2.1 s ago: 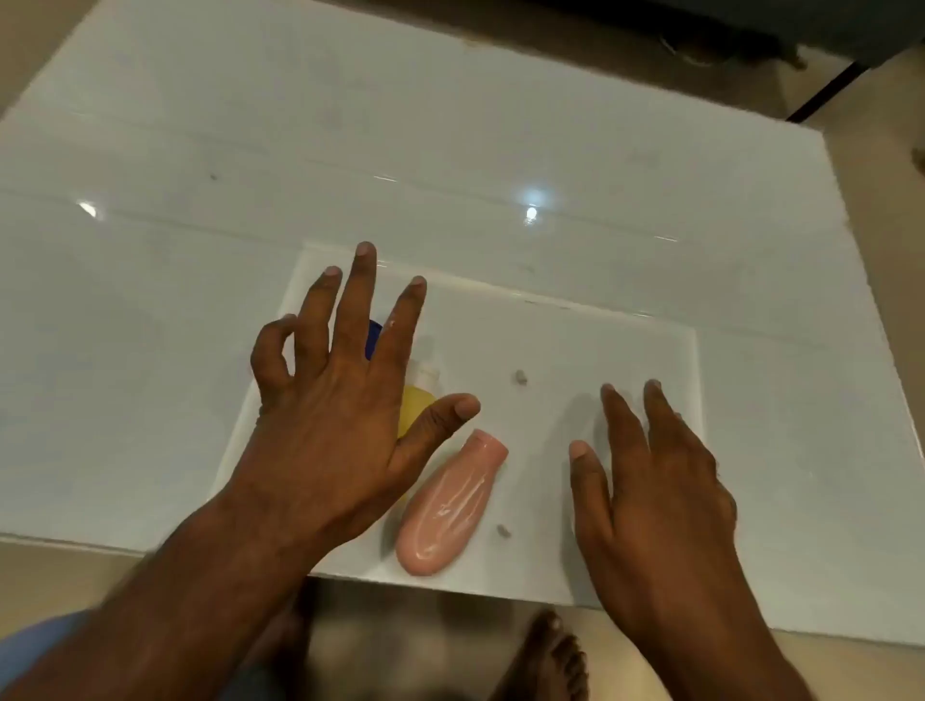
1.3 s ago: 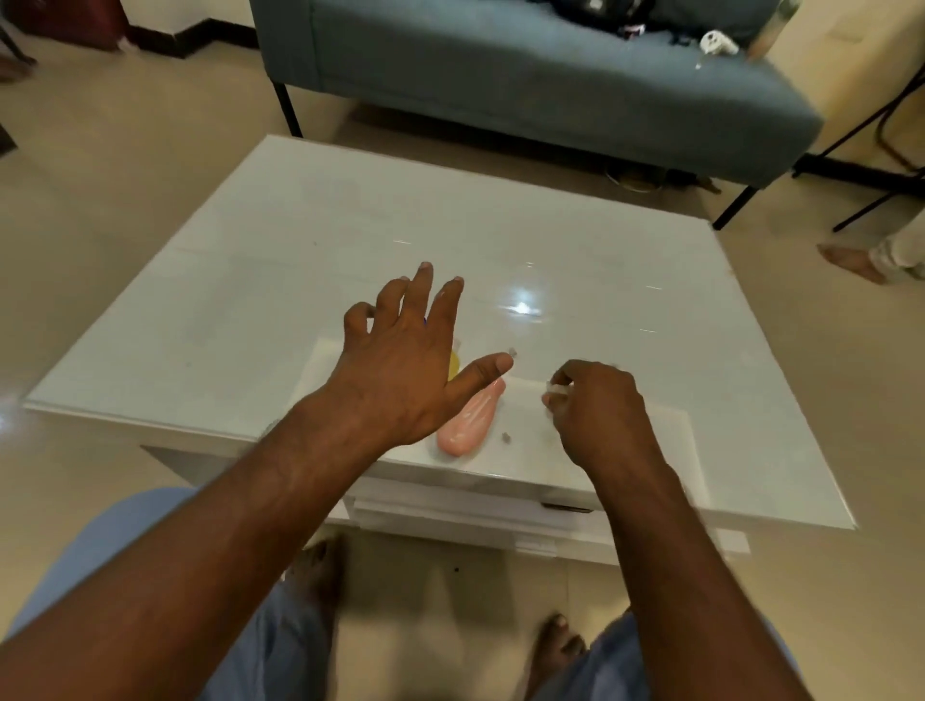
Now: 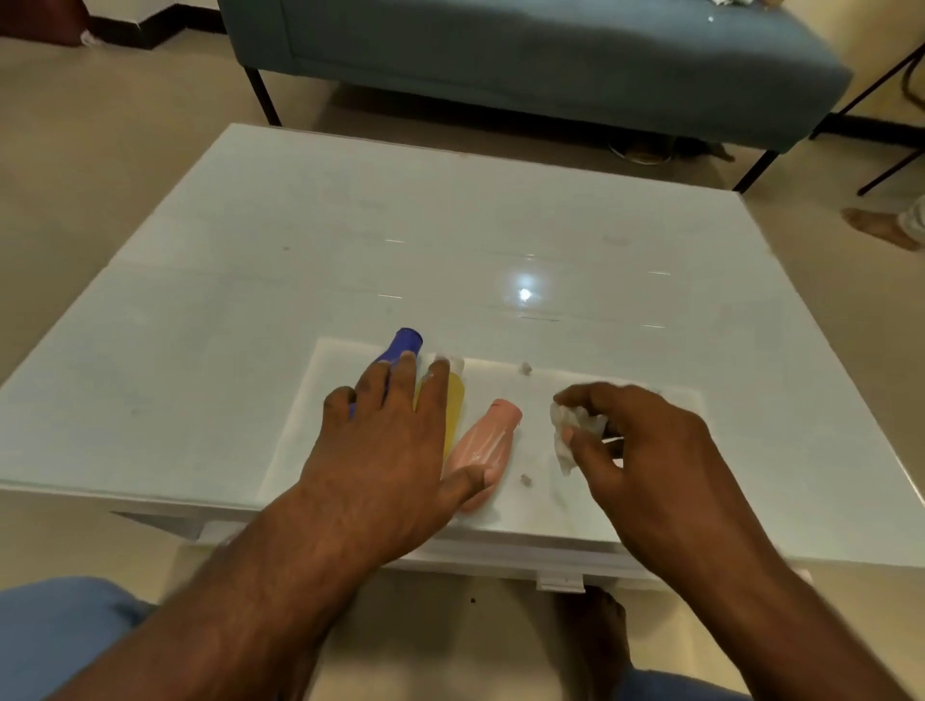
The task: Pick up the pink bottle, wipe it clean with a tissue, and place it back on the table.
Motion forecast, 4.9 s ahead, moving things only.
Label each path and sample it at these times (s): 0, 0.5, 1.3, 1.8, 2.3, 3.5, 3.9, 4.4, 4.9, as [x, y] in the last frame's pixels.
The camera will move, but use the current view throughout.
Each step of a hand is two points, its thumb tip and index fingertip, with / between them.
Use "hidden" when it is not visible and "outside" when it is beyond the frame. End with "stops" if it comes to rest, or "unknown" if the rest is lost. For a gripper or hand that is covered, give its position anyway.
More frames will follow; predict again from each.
pink bottle: [483, 452] [483, 452] [500, 441] [478, 377] [452, 359] [509, 383] [523, 375] [523, 383] [518, 371]
crumpled white tissue: [575, 431] [571, 417] [577, 422] [562, 363] [523, 489] [544, 367] [537, 410] [548, 391] [562, 365]
left hand: [494, 461]/[443, 350] [511, 483]/[481, 392] [511, 471]/[484, 399] [496, 408]/[453, 349] [471, 388]/[426, 331] [553, 415]/[512, 368] [567, 414]/[547, 371] [559, 421]/[543, 376] [568, 411]/[542, 364]
right hand: [570, 422]/[557, 391] [570, 422]/[571, 404] [575, 420]/[562, 406] [558, 366]/[535, 348] [513, 512]/[503, 480] [546, 399]/[541, 370] [541, 420]/[535, 392] [551, 405]/[539, 374] [551, 379]/[559, 347]

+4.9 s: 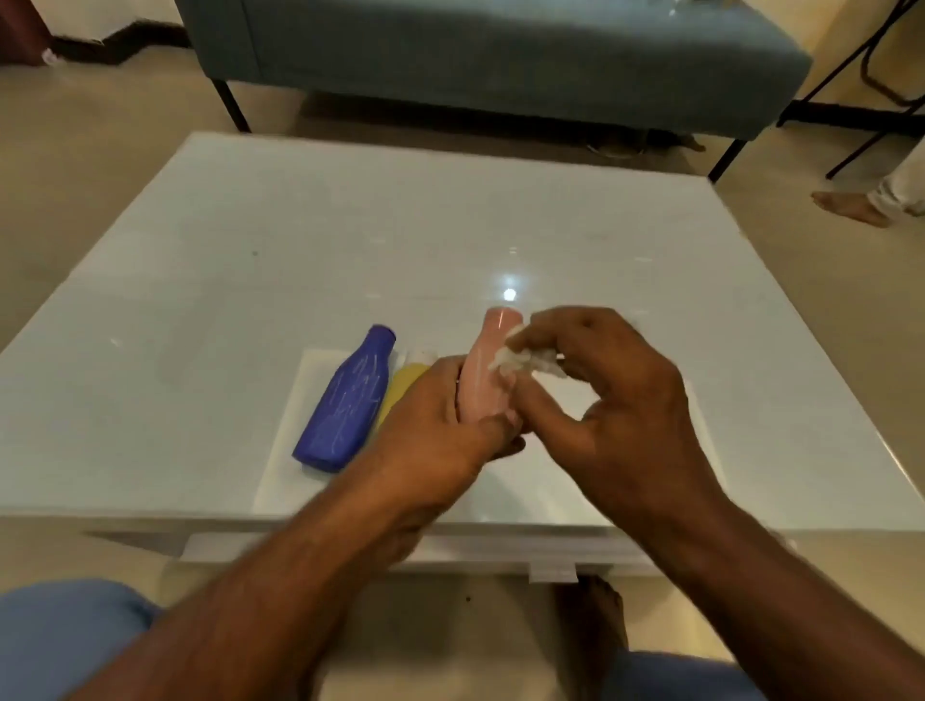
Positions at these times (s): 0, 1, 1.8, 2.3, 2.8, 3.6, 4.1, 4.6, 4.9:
pink bottle: [487, 373] [482, 381] [479, 391] [485, 399] [470, 409] [480, 409] stops
crumpled white tissue: [528, 363] [534, 382] [535, 390] [540, 388] [508, 418] [520, 404] [540, 387] [527, 398] [532, 390]
left hand: [536, 409]/[511, 363] [521, 430]/[498, 384] [513, 433]/[506, 402] [518, 432]/[506, 403] [446, 343]/[492, 377] [449, 343]/[492, 384] [451, 344]/[498, 390] [445, 336]/[498, 377] [444, 342]/[494, 384]
right hand: [517, 377]/[523, 345] [519, 385]/[517, 356] [524, 396]/[514, 367] [532, 398]/[514, 368] [498, 428]/[483, 393] [510, 414]/[496, 382] [532, 396]/[517, 370] [516, 408]/[501, 378] [528, 398]/[509, 372]

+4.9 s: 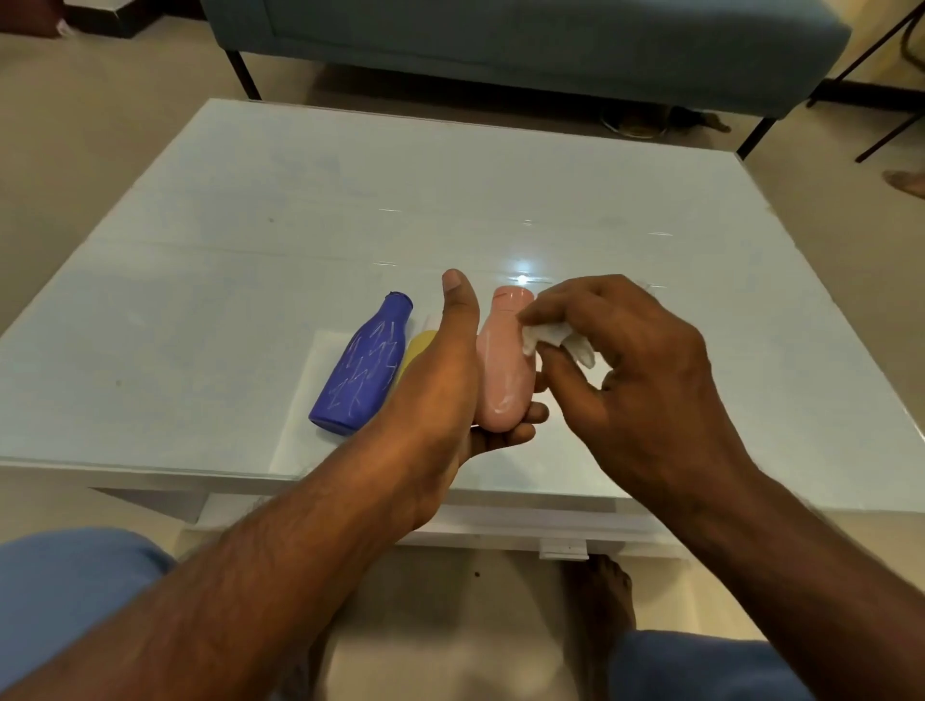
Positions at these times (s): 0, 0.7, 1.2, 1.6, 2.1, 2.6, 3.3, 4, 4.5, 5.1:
pink bottle: [504, 360] [499, 363] [502, 357] [506, 348] [506, 322] [529, 345] [520, 327] [517, 333] [524, 339] [517, 334]
crumpled white tissue: [558, 340] [519, 372] [549, 341] [556, 340] [551, 345] [576, 310] [577, 333] [572, 322] [580, 324] [567, 329]
left hand: [471, 282]/[516, 338] [464, 285]/[525, 337] [464, 275]/[520, 334] [423, 261]/[522, 327] [382, 255]/[536, 303] [517, 335]/[545, 331] [507, 318]/[501, 284] [488, 318]/[493, 279] [491, 316]/[499, 286] [491, 312]/[501, 286]
right hand: [553, 348]/[534, 321] [510, 372]/[491, 348] [541, 349]/[528, 321] [543, 349]/[534, 319] [541, 351]/[527, 322] [554, 326]/[564, 273] [561, 342]/[556, 306] [559, 327]/[551, 296] [569, 330]/[556, 296] [555, 335]/[539, 300]

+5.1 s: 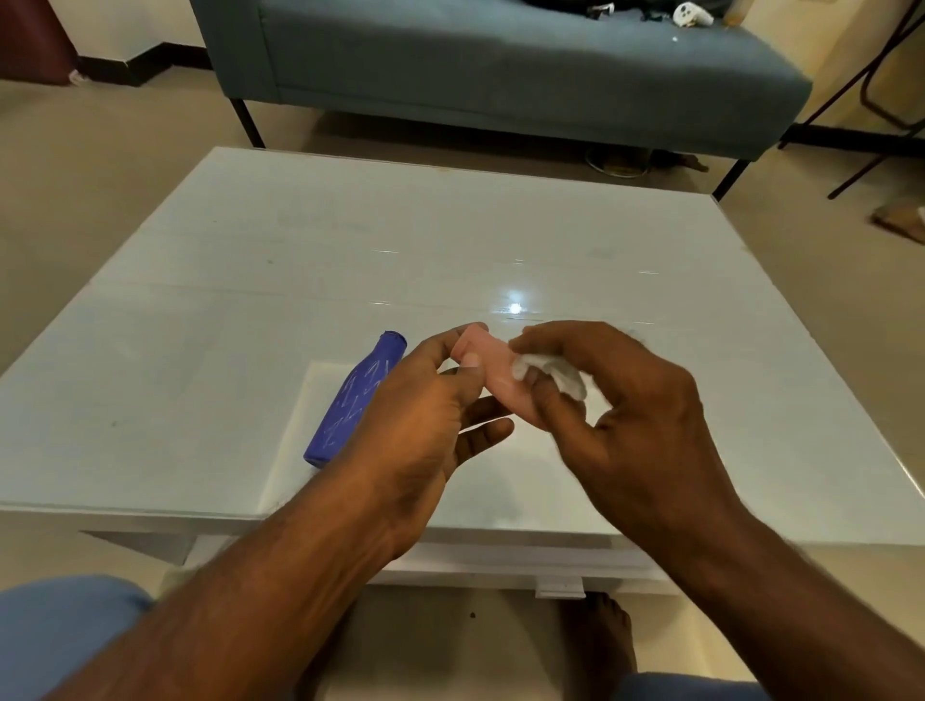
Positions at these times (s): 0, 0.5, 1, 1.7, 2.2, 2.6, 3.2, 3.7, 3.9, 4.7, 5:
pink bottle: [506, 376] [514, 377] [493, 364] [497, 360] [488, 354] [510, 378] [508, 367] [478, 341] [538, 397] [495, 349] [494, 354]
crumpled white tissue: [552, 373] [566, 363] [535, 391] [565, 362] [543, 377] [552, 366] [557, 356] [560, 356] [575, 349] [569, 346] [563, 345]
left hand: [480, 356]/[490, 330] [476, 354]/[485, 322] [481, 348]/[488, 322] [457, 339]/[464, 316] [458, 335]/[464, 305] [485, 346]/[493, 316] [478, 340]/[491, 312] [439, 317]/[451, 289] [507, 354]/[527, 319] [456, 320]/[465, 282] [457, 327]/[463, 301]
right hand: [541, 379]/[525, 345] [552, 373]/[539, 334] [525, 400]/[503, 357] [553, 372]/[538, 333] [529, 384]/[518, 346] [538, 364]/[520, 338] [542, 358]/[524, 327] [543, 359]/[529, 326] [559, 348]/[534, 324] [556, 349]/[538, 318] [550, 349]/[533, 310]

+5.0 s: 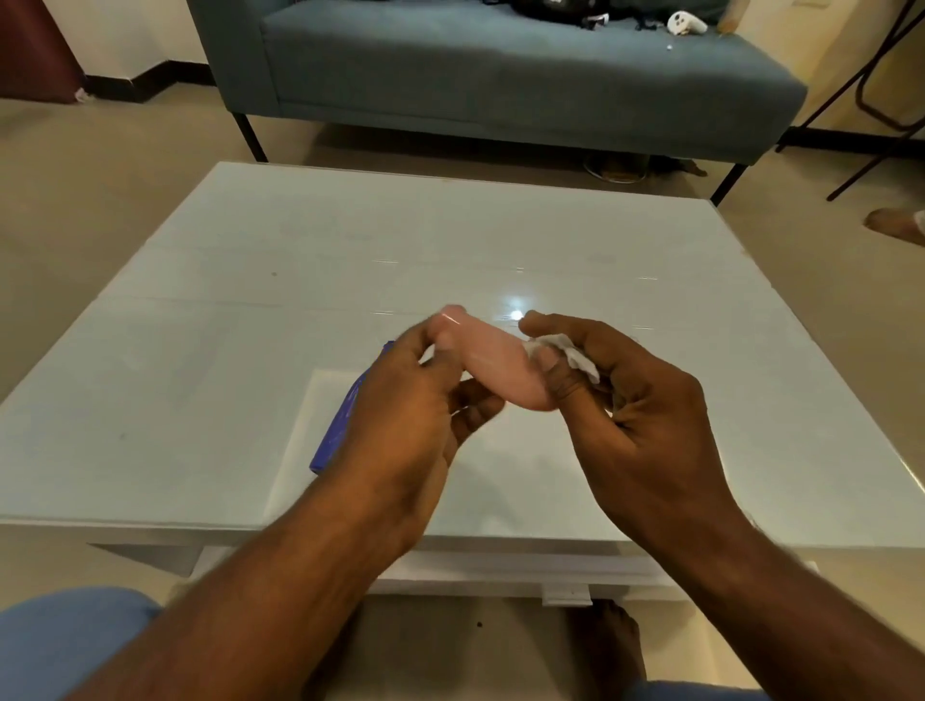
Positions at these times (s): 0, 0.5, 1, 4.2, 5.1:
pink bottle: [496, 361] [513, 371] [479, 351] [517, 338] [456, 384]
crumpled white tissue: [564, 353] [567, 361] [553, 381] [560, 322] [491, 427]
left hand: [459, 336]/[464, 310] [476, 346]/[483, 312] [440, 328]/[448, 295] [468, 317]/[489, 328] [414, 308]/[468, 318]
right hand: [551, 356]/[534, 319] [560, 362]/[544, 309] [542, 386]/[544, 362] [496, 433]/[498, 396] [491, 382]/[496, 457]

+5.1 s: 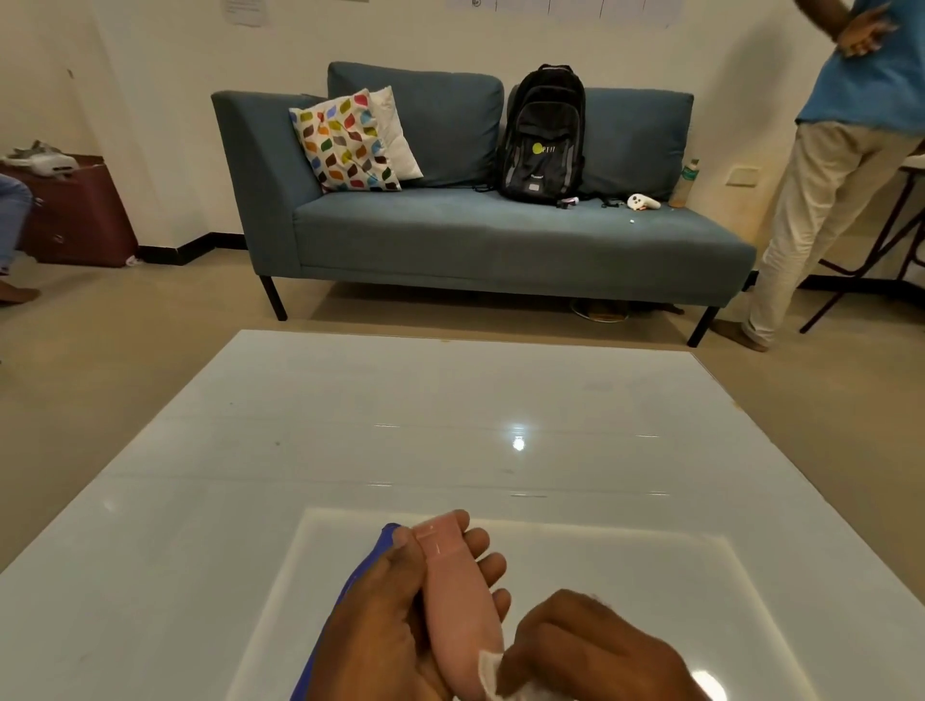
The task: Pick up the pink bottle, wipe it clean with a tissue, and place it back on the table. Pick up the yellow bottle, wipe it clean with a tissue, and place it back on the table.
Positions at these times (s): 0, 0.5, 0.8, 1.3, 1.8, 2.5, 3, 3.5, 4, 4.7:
pink bottle: [458, 607] [453, 608] [489, 664] [487, 658] [491, 657] [512, 643] [592, 624] [581, 637] [599, 651] [599, 651]
crumpled white tissue: [499, 676] outside [495, 642] [483, 632] [510, 624] [574, 689] [585, 640] [595, 596] [604, 559] [543, 660]
yellow bottle: hidden hidden [422, 604] [422, 604] [422, 604] [422, 604] [422, 604] [422, 604] [431, 625] [468, 629]
left hand: [414, 519]/[469, 522] [399, 515]/[459, 519] [458, 549]/[509, 556] [443, 538]/[512, 560] [453, 545]/[516, 560] [462, 558]/[514, 570] [532, 629]/[531, 595] [505, 679]/[502, 651] [447, 644]/[404, 583] [479, 659]/[432, 561]
right hand: [496, 623]/outside outside [512, 645]/[506, 660] [547, 643]/[537, 667] [536, 663]/[510, 661] outside/[515, 651] [555, 632]/[613, 645] [572, 628]/[634, 678] [612, 568]/[601, 569] [535, 656]/[513, 585]

